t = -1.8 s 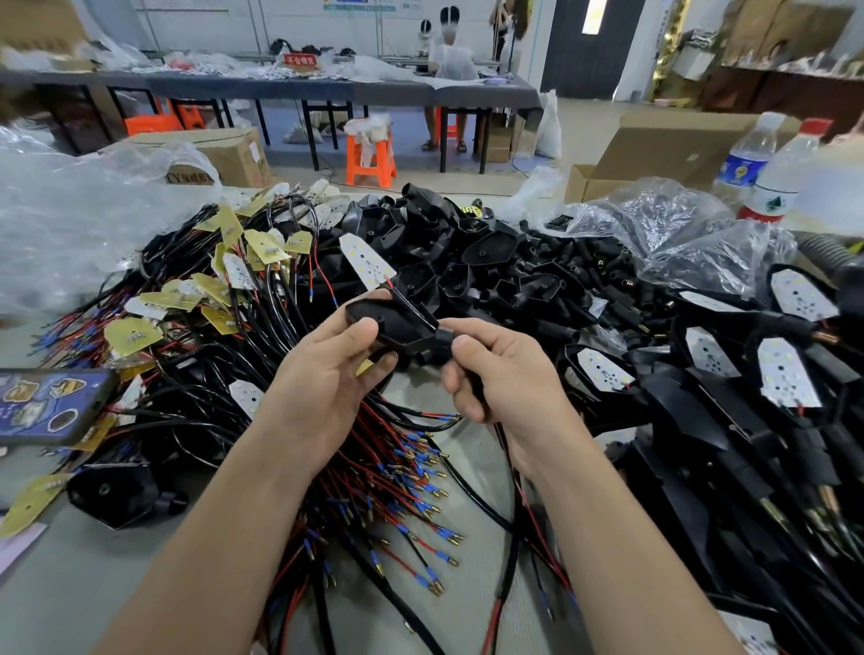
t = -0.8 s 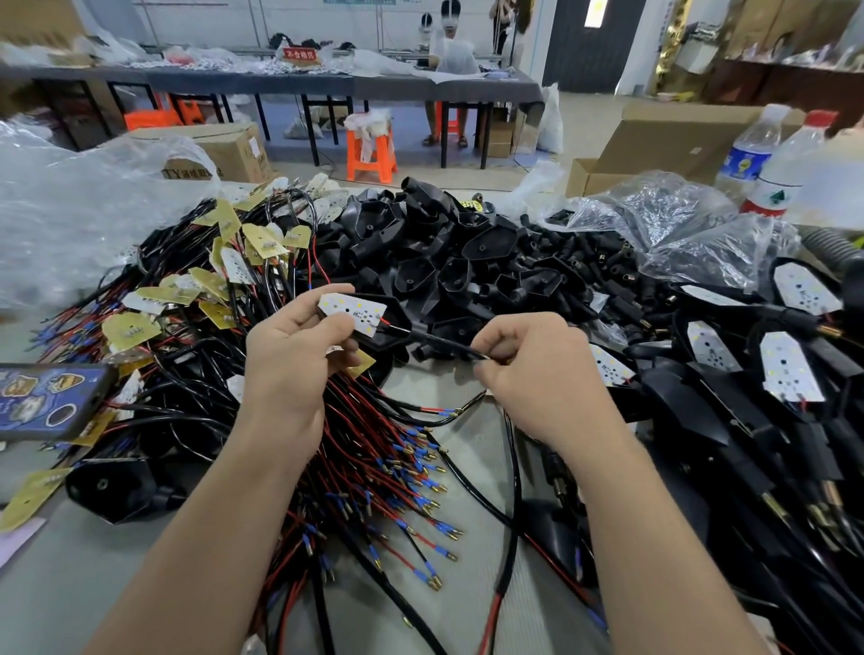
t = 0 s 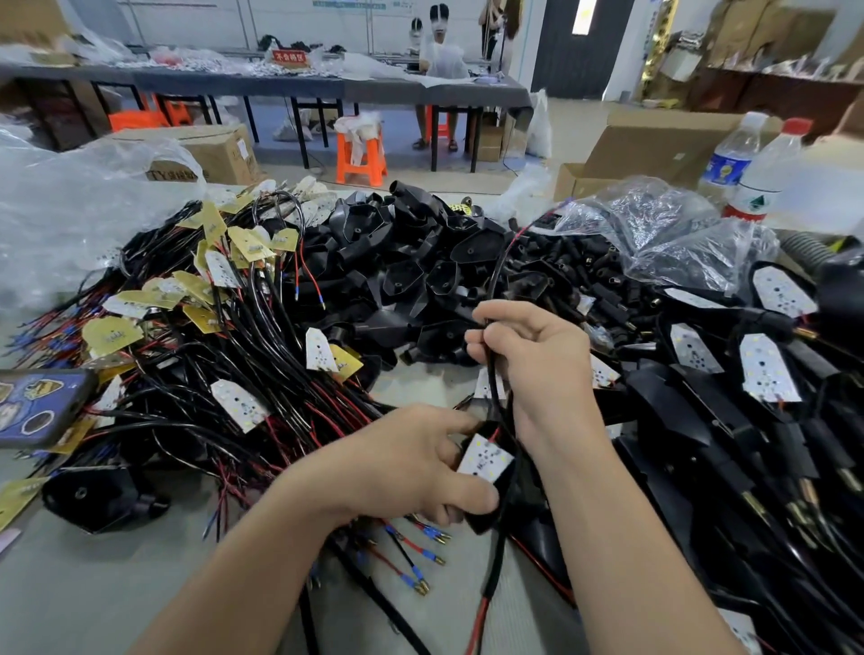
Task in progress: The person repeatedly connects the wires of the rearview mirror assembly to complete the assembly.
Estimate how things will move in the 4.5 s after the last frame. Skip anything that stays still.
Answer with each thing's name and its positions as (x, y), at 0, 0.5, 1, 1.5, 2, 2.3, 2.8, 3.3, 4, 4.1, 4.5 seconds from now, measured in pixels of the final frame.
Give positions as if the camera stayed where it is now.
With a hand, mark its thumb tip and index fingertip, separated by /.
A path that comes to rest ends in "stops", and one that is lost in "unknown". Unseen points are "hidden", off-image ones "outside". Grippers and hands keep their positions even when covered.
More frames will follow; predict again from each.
black plastic lamp housing: (489, 486) (486, 447) (482, 428) (484, 427) (473, 454) (490, 498) (472, 547) stops
white LED board with cable: (491, 365) (485, 312) (501, 313) (500, 311) (427, 353) (379, 396) (382, 460) stops
black plastic lamp housing: hidden hidden hidden hidden hidden (459, 336) (460, 342) (457, 326) (513, 352) stops
left hand: (487, 502)/(492, 464) (485, 429)/(479, 425) (494, 404)/(478, 417) (479, 427)/(492, 412) (418, 340)/(418, 387) (337, 322)/(353, 317) (386, 353)/(397, 338) (390, 354)/(393, 366) (392, 353)/(401, 347) stops
right hand: (487, 338)/(477, 317) (481, 330)/(469, 324) (484, 325)/(481, 332) (486, 326)/(482, 339) (434, 391)/(443, 393) (423, 451)/(432, 452) (490, 361)/(467, 331) (461, 368)/(457, 349) (571, 291)/(557, 300) (590, 292)/(594, 303) (595, 332)/(591, 312)

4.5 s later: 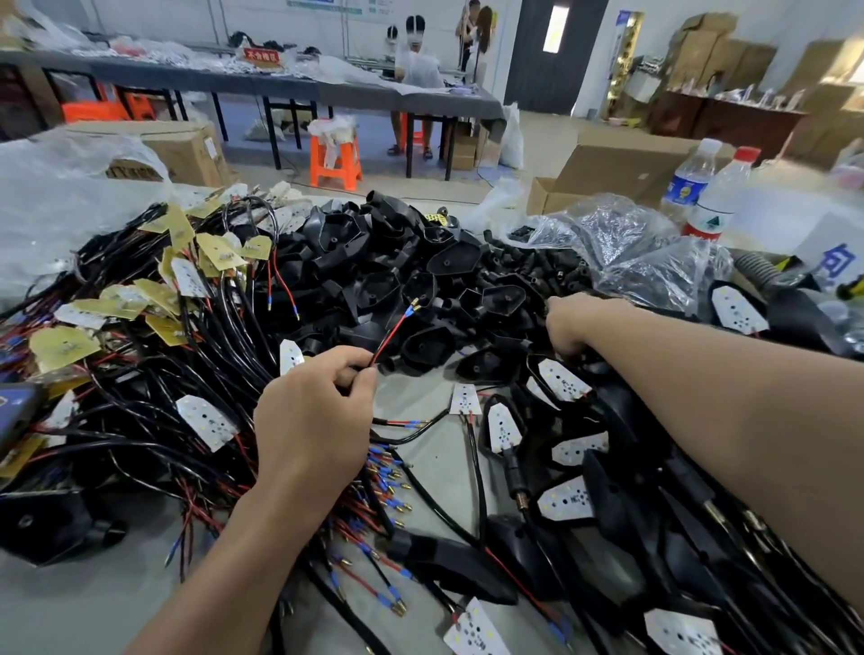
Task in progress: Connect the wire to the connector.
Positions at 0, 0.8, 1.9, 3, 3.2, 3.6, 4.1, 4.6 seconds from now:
black plastic lamp housing: (452, 566) (451, 565) (449, 566) (429, 625) stops
white LED board with cable: (362, 479) (362, 479) (353, 497) (365, 513) (370, 513) (366, 512) (362, 506) (372, 521)
black connector stem with brass tip: hidden (459, 309) (464, 380) (453, 386) (455, 380) (479, 363) (460, 377) (447, 377)
left hand: (371, 366)/(379, 363) (367, 370)/(378, 345) (373, 381)/(388, 382) (403, 383)/(422, 375) (413, 389)/(426, 383) (395, 377)/(403, 379) (387, 368)/(396, 359) (418, 385)/(424, 380)
right hand: (566, 345)/(562, 324) (478, 323)/(463, 298) (449, 377)/(452, 357) (442, 372)/(439, 373) (441, 376)/(438, 365) (472, 374)/(491, 357) (453, 379)/(462, 369) (442, 373)/(455, 358)

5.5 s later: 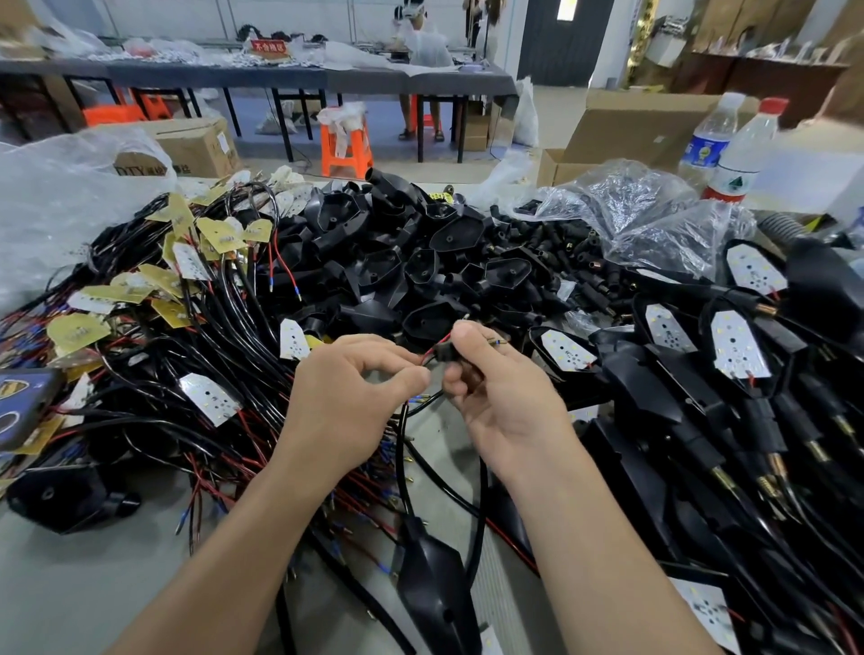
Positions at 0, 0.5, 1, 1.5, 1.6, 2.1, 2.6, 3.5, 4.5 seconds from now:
black plastic lamp housing: (436, 585) (434, 586) (425, 597) (437, 582) (436, 575) (439, 574) (435, 579) (446, 600) (449, 603)
white LED board with cable: (401, 466) (399, 463) (376, 480) (421, 448) (423, 441) (414, 444) (407, 453) (419, 472) (427, 478)
black connector stem with brass tip: (459, 350) (448, 355) (427, 378) (475, 354) (473, 352) (456, 351) (456, 360) (435, 360) (465, 393)
left hand: (424, 375)/(425, 380) (426, 381)/(422, 386) (397, 361)/(414, 343) (408, 360)/(410, 364) (403, 378)/(407, 381) (400, 391)/(401, 398) (401, 395)/(402, 402) (431, 394)/(418, 340) (463, 414)/(457, 405)
right hand: (446, 330)/(448, 332) (478, 320)/(428, 340) (451, 329)/(407, 357) (503, 328)/(470, 326) (498, 326)/(469, 322) (477, 325)/(448, 334) (474, 330)/(445, 344) (450, 324)/(446, 347) (501, 309)/(482, 317)

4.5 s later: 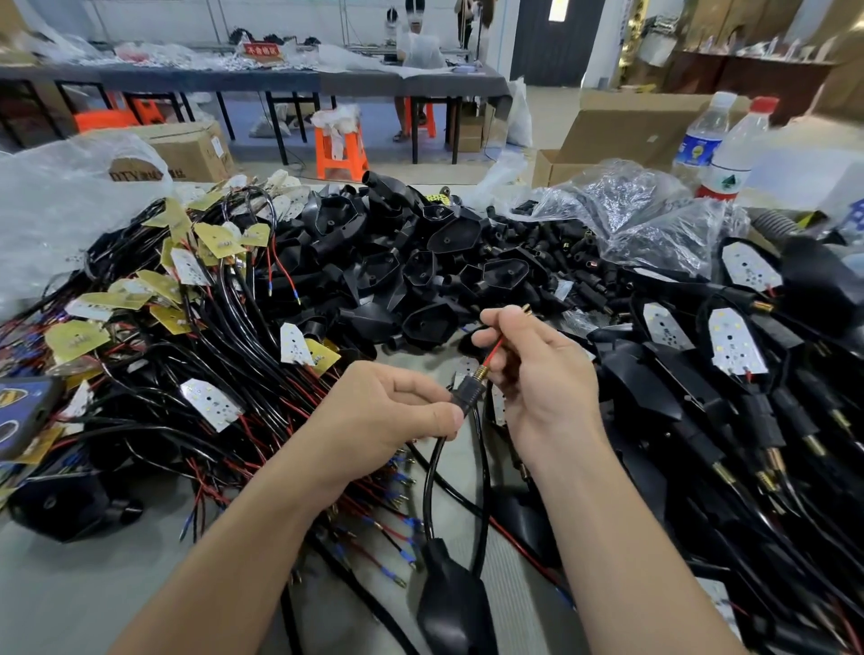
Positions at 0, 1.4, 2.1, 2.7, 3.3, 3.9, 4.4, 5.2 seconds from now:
black plastic lamp housing: (454, 604) (423, 601) (393, 541) (411, 476) (372, 413) (397, 395) (396, 379) (389, 380)
white LED board with cable: (429, 479) (406, 493) (426, 412) (468, 328) (467, 327) (507, 315) (524, 309) (500, 307)
black connector stem with brass tip: (466, 394) (439, 384) (464, 376) (517, 303) (518, 315) (446, 351) (465, 333) (449, 336)
left hand: (464, 416)/(457, 407) (448, 406)/(421, 396) (450, 413)/(442, 392) (443, 358)/(462, 383) (379, 413)/(407, 377) (400, 395)/(404, 308) (385, 330)/(406, 340) (380, 341)/(402, 347)
right hand: (499, 310)/(481, 319) (500, 314)/(484, 335) (574, 308)/(554, 308) (529, 292)/(514, 290) (514, 312)/(513, 304) (438, 331)/(439, 355) (461, 318)/(459, 338) (441, 343)/(439, 330)

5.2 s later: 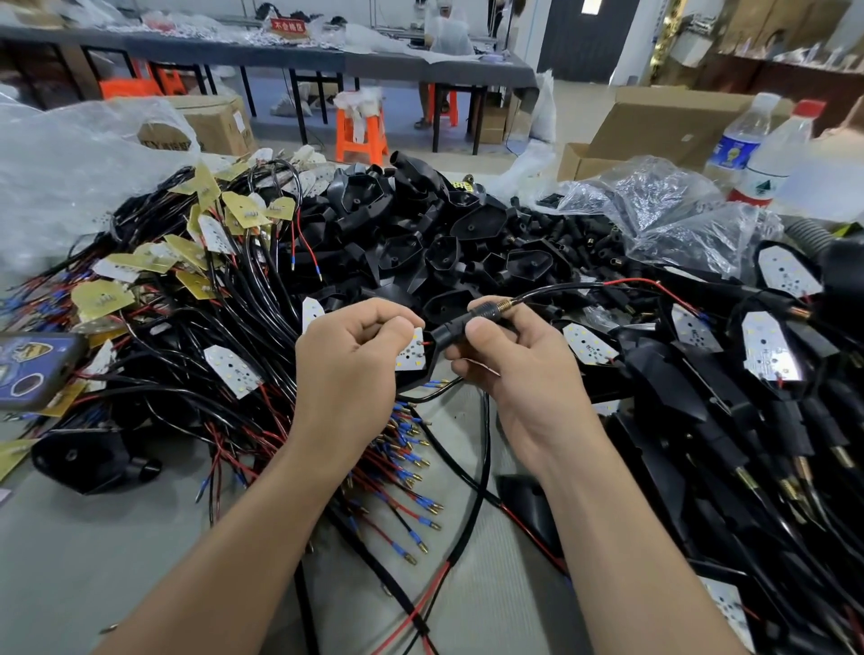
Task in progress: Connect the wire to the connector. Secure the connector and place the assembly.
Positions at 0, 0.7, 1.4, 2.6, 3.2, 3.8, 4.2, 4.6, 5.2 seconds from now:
black plastic lamp housing: (412, 359) (417, 353) (422, 331) (388, 286) (589, 257) (673, 369) hidden hidden hidden
white LED board with cable: (529, 293) (535, 304) (543, 309) (523, 193) (745, 333) hidden hidden hidden hidden
black connector stem with brass tip: (474, 320) (472, 325) (484, 320) (446, 246) (670, 294) hidden hidden hidden hidden
white LED board with cable: (312, 313) (312, 313) (312, 313) (312, 313) (312, 313) (312, 313) (312, 313) (316, 336) (395, 282)
left hand: (405, 320)/(427, 327) (399, 318)/(414, 317) (398, 317)/(403, 319) (383, 286)/(411, 285) (571, 272)/(598, 267) (643, 345)/(688, 295) (429, 310)/(438, 317) (304, 343)/(300, 293) (392, 296)/(397, 274)
right hand: (465, 326)/(465, 313) (455, 336)/(451, 328) (467, 329)/(464, 314) (492, 212)/(524, 227) (723, 307)/(716, 327) (718, 401)/(701, 346) (486, 371)/(461, 354) (331, 353)/(335, 348) (418, 266)/(410, 246)

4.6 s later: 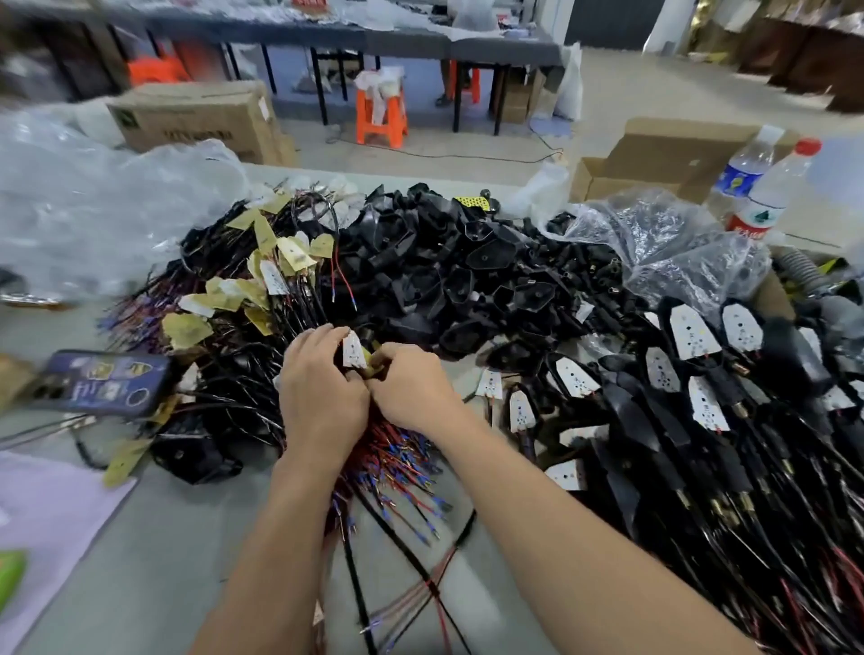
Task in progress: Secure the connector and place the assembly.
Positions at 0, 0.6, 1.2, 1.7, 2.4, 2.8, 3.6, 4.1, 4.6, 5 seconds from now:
white LED board with cable: (356, 367) (421, 338) (545, 300) (537, 379) (579, 309) (572, 342) (476, 393) (468, 460) (472, 450) (532, 417)
black plastic lamp housing: hidden hidden (467, 338) (467, 338) (467, 338) (468, 325) (434, 421) (418, 417) (402, 390) (400, 389)
left hand: (347, 372)/(343, 330) (418, 349)/(422, 327) (462, 376)/(489, 372) (420, 383)/(448, 410) (454, 337)/(442, 316) (451, 320)/(452, 301) (427, 382)/(442, 375) (439, 343)/(459, 358) (404, 331)/(408, 334) (382, 320)/(417, 335)
right hand: (367, 380)/(370, 374) (438, 321)/(433, 309) (610, 217)/(617, 205) (532, 370)/(526, 367) (568, 310)/(556, 313) (545, 368)/(537, 351) (467, 410)/(465, 448) (470, 454)/(450, 481) (508, 497)/(512, 537) (521, 504)/(513, 510)

